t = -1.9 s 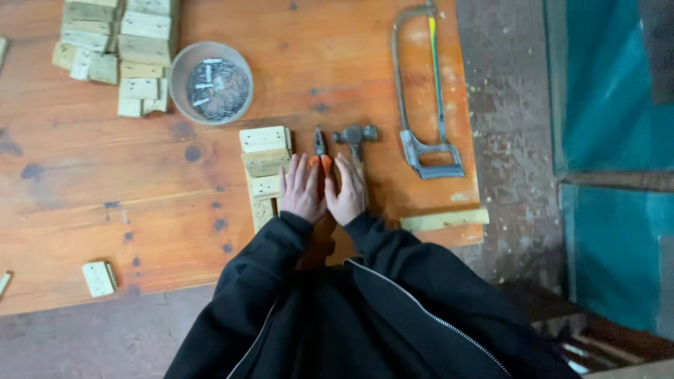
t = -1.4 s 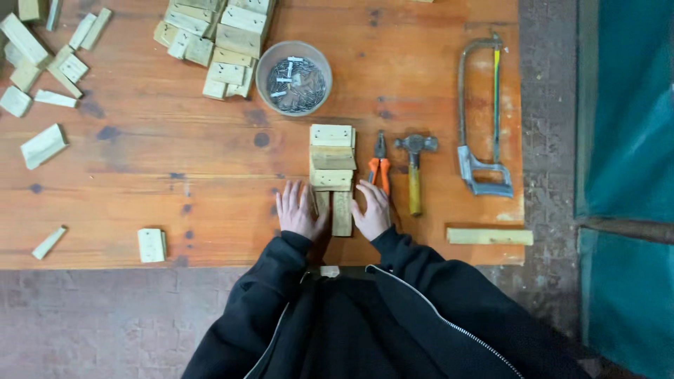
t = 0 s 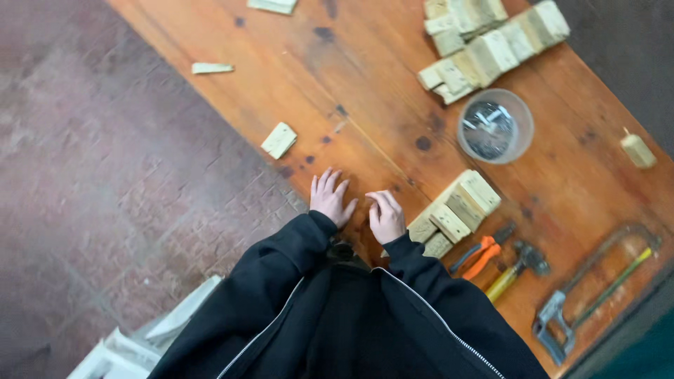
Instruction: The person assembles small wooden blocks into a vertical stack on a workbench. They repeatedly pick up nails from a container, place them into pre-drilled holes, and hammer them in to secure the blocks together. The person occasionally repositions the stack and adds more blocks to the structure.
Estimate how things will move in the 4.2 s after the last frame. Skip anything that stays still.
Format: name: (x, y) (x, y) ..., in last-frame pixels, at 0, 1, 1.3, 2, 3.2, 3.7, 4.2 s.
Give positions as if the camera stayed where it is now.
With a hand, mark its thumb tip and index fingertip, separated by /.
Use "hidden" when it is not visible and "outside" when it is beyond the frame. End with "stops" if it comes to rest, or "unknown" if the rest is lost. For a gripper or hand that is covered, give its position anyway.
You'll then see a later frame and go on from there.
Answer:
small wooden block with holes: (278, 140) (281, 138) (293, 130) (394, 223) (433, 239) stops
left hand: (356, 201)/(348, 182) (271, 158)/(257, 134) (274, 144)/(268, 114) (375, 220)/(397, 203) (427, 245)/(440, 227) stops
right hand: (375, 202)/(365, 196) (283, 141)/(274, 109) (296, 136)/(295, 106) (397, 238)/(419, 223) (440, 260)/(456, 248) stops

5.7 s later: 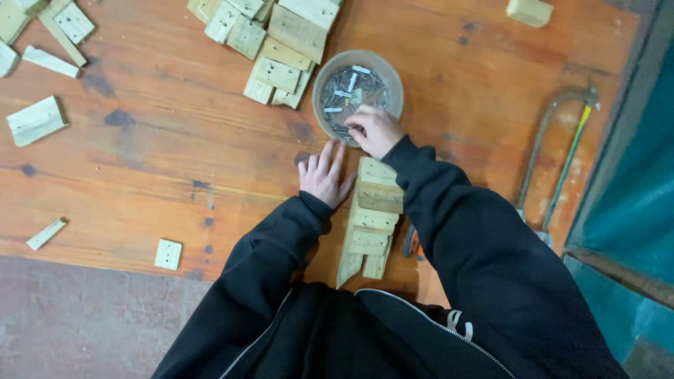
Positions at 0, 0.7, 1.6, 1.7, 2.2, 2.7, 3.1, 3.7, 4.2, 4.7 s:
small metal nail: hidden (360, 134) (400, 258) (398, 258) (395, 259) (392, 255) (389, 256) hidden hidden hidden
left hand: (353, 171)/(344, 142) (360, 176)/(342, 142) (379, 284)/(384, 271) (382, 284)/(387, 270) (383, 284)/(386, 267) (383, 285)/(384, 265) (382, 284)/(385, 266) (394, 285)/(397, 272) (423, 282)/(448, 267) (466, 258)/(471, 251)
right hand: (351, 131)/(347, 126) (365, 137)/(358, 129) (401, 262)/(402, 260) (401, 261)/(400, 260) (397, 258)/(394, 258) (393, 256)/(390, 257) (390, 258)/(388, 259) (409, 266)/(409, 261) (450, 282)/(461, 278) (453, 251)/(469, 242)

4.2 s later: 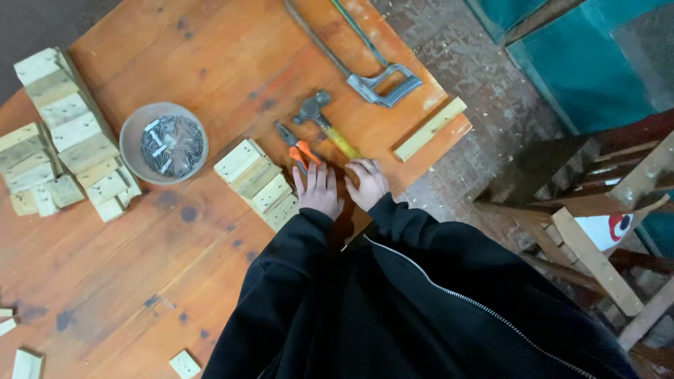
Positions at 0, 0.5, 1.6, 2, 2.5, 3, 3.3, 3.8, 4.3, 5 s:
yellow-handled hammer: (329, 128) (329, 128) (339, 163) (314, 201) (321, 210) stops
left hand: (336, 196)/(332, 169) (335, 151)/(333, 143) (332, 200)/(327, 200) (283, 215)/(281, 214) (288, 213)/(287, 214) (291, 212)/(290, 216) (291, 211)/(290, 216) (289, 220)/(283, 218) (288, 215)/(281, 218) (294, 218)/(281, 216)
right hand: (345, 176)/(345, 165) (339, 155)/(344, 137) (348, 181)/(354, 181) (324, 222)/(321, 210) (328, 228)/(327, 218) (328, 225)/(326, 216) (330, 225)/(327, 216) (329, 223)/(326, 215) (331, 230)/(326, 224) (331, 225)/(328, 219)

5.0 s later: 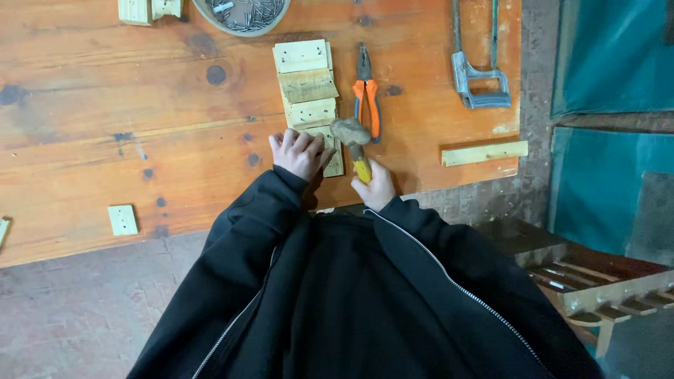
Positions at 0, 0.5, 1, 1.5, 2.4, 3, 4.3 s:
yellow-handled hammer: (358, 157) (383, 144) (405, 96) (407, 85) stops
left hand: (332, 146)/(322, 137) (335, 132)/(324, 137) (376, 138)/(376, 124) (392, 128)/(393, 104) (304, 104)/(294, 86) (261, 63)/(232, 24) (256, 44)/(233, 16)
right hand: (356, 176)/(357, 169) (378, 163)/(375, 155) (399, 112)/(418, 91) (399, 108)/(420, 82) (332, 129)/(328, 109) (268, 65)/(266, 49) (244, 6)/(246, 10)

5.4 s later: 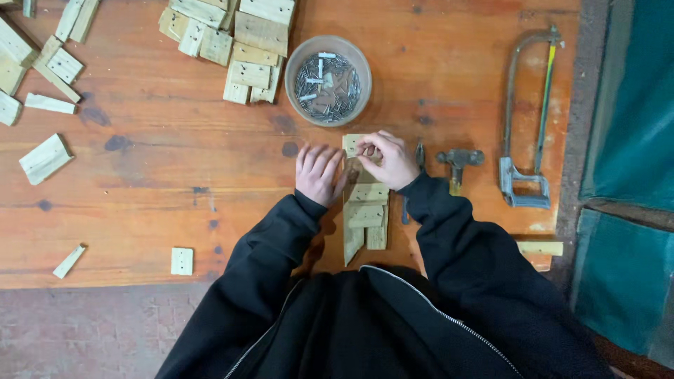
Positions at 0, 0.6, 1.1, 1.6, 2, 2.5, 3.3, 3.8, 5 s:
yellow-handled hammer: (456, 180) (456, 180) (456, 180) (456, 180) (456, 180) (456, 180) (456, 180) (456, 188) (457, 205)
small metal nail: (355, 154) (370, 204) (364, 213) (359, 220) (356, 220) (356, 222) hidden hidden hidden
left hand: (349, 167)/(344, 150) (367, 212)/(365, 210) (362, 235)/(352, 219) (356, 234)/(351, 217) (355, 235)/(351, 216) (357, 234)/(350, 217) (405, 267)/(412, 253) (454, 242)/(461, 212) (453, 226)/(461, 204)
right hand: (361, 156)/(359, 148) (375, 204)/(374, 200) (367, 214)/(369, 211) (364, 219)/(362, 219) (360, 221)/(356, 221) (360, 222)/(356, 221) (422, 237)/(429, 228) (457, 218)/(474, 208) (456, 224)/(461, 224)

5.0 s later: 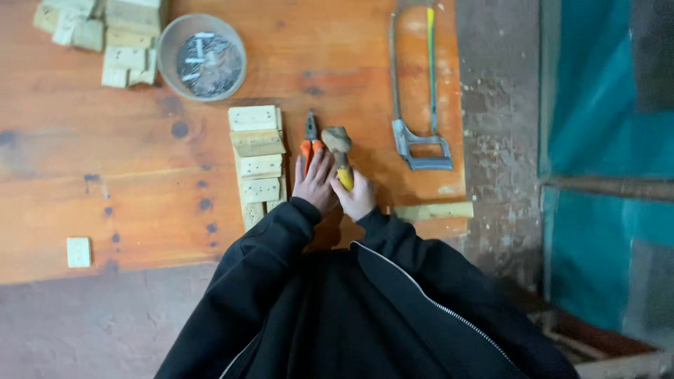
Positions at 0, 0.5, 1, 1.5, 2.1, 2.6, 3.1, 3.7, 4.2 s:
yellow-handled hammer: (342, 164) (292, 190) (271, 207) (273, 203) (272, 201) (272, 201) (271, 206) (282, 197) (347, 163)
left hand: (342, 187)/(339, 160) (249, 201)/(241, 197) (243, 191)/(242, 191) (241, 192)/(239, 193) (243, 191)/(241, 191) (243, 193)/(241, 192) (241, 192)/(238, 193) (244, 191)/(239, 190) (318, 203)/(319, 190)
right hand: (333, 180)/(341, 180) (284, 213)/(283, 209) (263, 228)/(262, 225) (265, 223)/(267, 218) (262, 224)/(262, 220) (262, 224)/(261, 221) (263, 225)/(266, 221) (272, 219)/(273, 213) (338, 178)/(353, 162)

